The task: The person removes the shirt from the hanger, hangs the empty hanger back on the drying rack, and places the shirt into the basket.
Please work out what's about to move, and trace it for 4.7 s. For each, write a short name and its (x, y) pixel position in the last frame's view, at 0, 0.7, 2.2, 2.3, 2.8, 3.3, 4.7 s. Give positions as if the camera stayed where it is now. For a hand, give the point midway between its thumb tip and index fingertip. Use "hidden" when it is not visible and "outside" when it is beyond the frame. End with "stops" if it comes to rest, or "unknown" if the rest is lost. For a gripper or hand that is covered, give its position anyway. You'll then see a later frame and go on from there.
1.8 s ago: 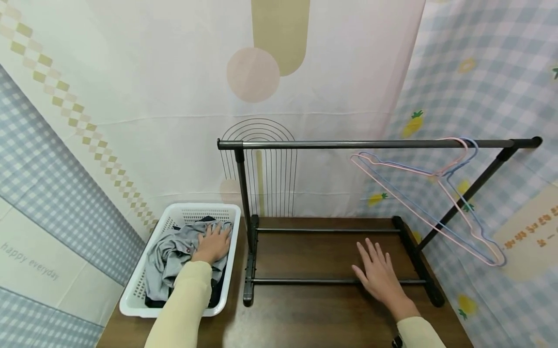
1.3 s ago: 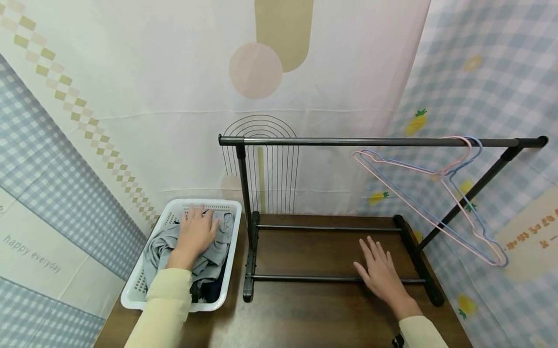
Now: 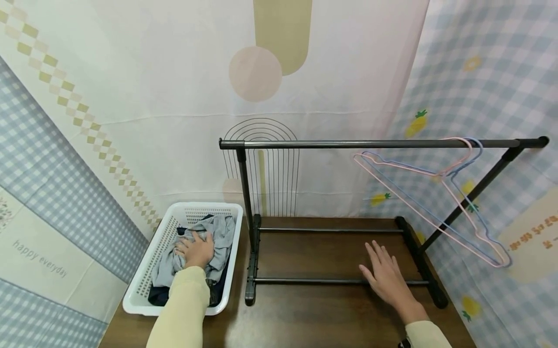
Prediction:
left hand: (201, 232) (200, 230) (233, 235) (233, 236) (233, 234) (221, 225) (205, 235)

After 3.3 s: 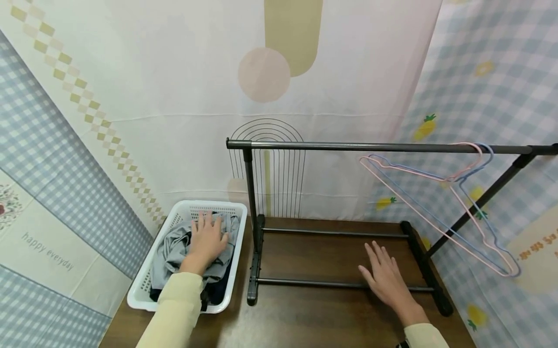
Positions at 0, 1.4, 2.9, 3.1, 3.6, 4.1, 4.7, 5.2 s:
left hand: (225, 224) (210, 234) (227, 239) (227, 240) (224, 239) (227, 228) (229, 227) (229, 231)

